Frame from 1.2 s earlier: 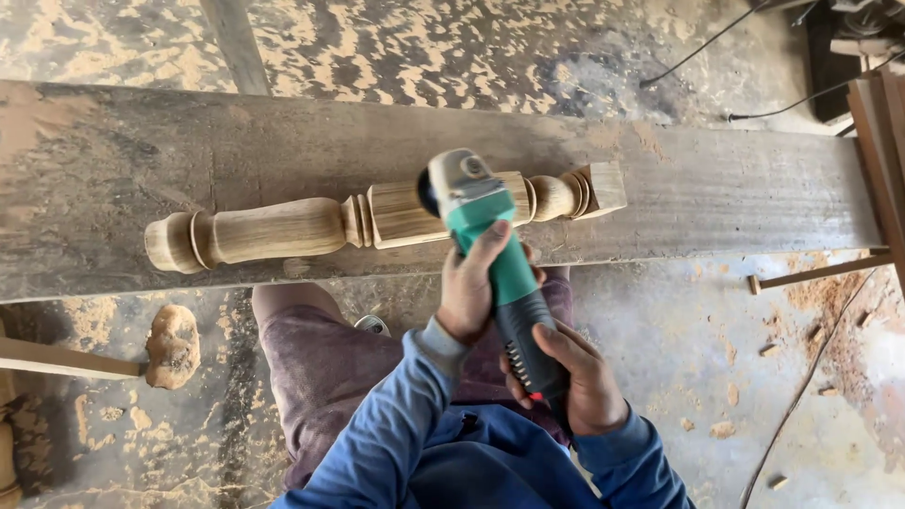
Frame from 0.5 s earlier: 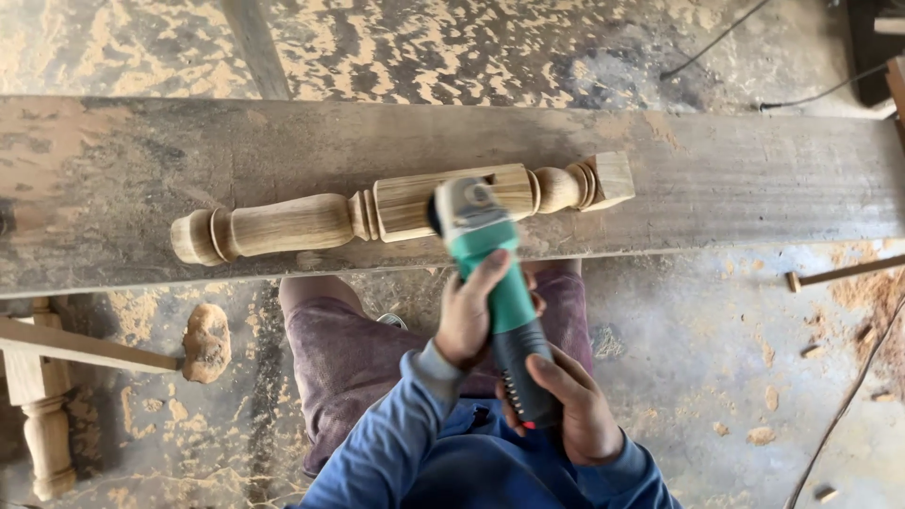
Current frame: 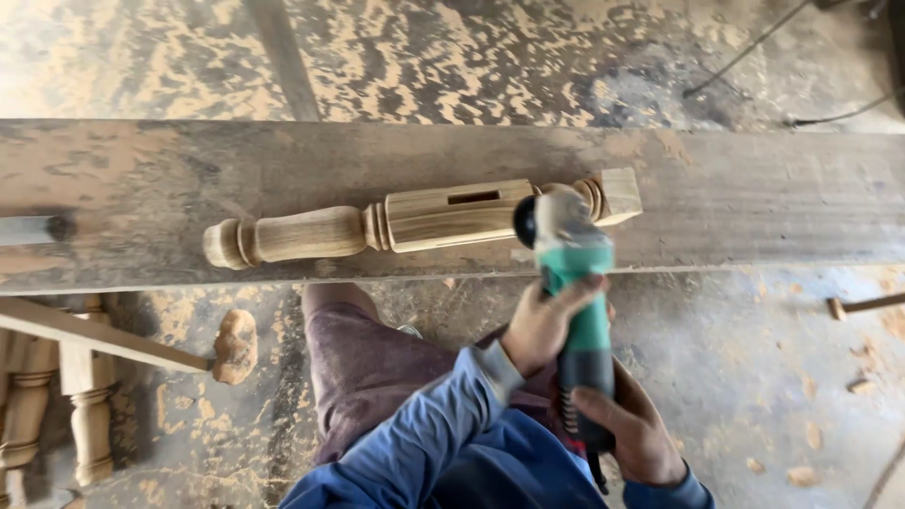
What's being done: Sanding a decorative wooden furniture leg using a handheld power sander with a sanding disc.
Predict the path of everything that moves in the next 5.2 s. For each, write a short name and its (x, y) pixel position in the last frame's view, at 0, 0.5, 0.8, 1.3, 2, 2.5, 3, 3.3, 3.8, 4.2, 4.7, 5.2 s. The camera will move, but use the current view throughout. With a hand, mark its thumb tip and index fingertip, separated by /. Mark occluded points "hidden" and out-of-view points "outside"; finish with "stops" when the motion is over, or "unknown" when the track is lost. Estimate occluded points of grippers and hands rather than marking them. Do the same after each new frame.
green and black power sander: (580, 308) (700, 333) (695, 327) (639, 290) (624, 238) (640, 280) (639, 253) (629, 237) (641, 286) (561, 296) (499, 286) (501, 265)
turned wooden furniture leg: (424, 221) (436, 186) (409, 191) (387, 213) (378, 217) (377, 215) (374, 215) (374, 214) (378, 211) (392, 200) stops
left hand: (595, 280)/(604, 282) (460, 220)/(426, 145) (434, 180)/(404, 169) (424, 177)/(394, 203) (423, 175)/(397, 203) (421, 173)/(394, 203) (421, 171)/(395, 200) (421, 170)/(395, 200) (416, 174)/(400, 186) (438, 297)/(448, 288) (520, 309)/(510, 277) (513, 270)/(507, 256)
right hand: (586, 384)/(571, 357) (652, 385)/(663, 334) (645, 379)/(650, 344) (644, 306)/(627, 294) (628, 246)/(611, 246) (643, 293)/(627, 287) (642, 260)/(626, 261) (632, 247)/(615, 245) (644, 298)/(626, 291) (572, 309)/(552, 300) (516, 306)/(507, 276) (519, 291)/(511, 266)

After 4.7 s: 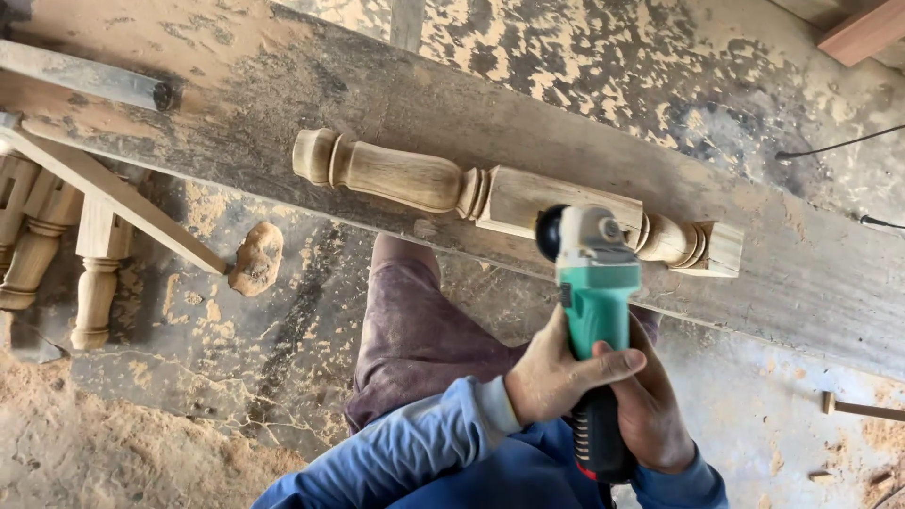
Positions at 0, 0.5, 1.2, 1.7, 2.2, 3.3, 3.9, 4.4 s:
green and black power sander: (597, 322) (599, 300) (541, 272) (598, 279) (573, 315) (661, 414) (687, 407) (776, 350)
turned wooden furniture leg: (516, 202) (516, 202) (516, 202) (516, 202) (516, 202) (516, 202) (516, 202) (548, 152)
left hand: (632, 361)/(609, 316) (629, 317)/(610, 293) (563, 284)/(558, 269) (620, 284)/(612, 271) (588, 327)/(585, 308) (636, 372)/(664, 396) (717, 397)/(725, 402) (564, 199)/(568, 104)
right hand: (609, 348)/(597, 311) (605, 330)/(597, 299) (554, 297)/(543, 259) (603, 304)/(596, 264) (580, 338)/(579, 297) (670, 460)/(686, 397) (667, 461)/(671, 404) (732, 387)/(794, 361)

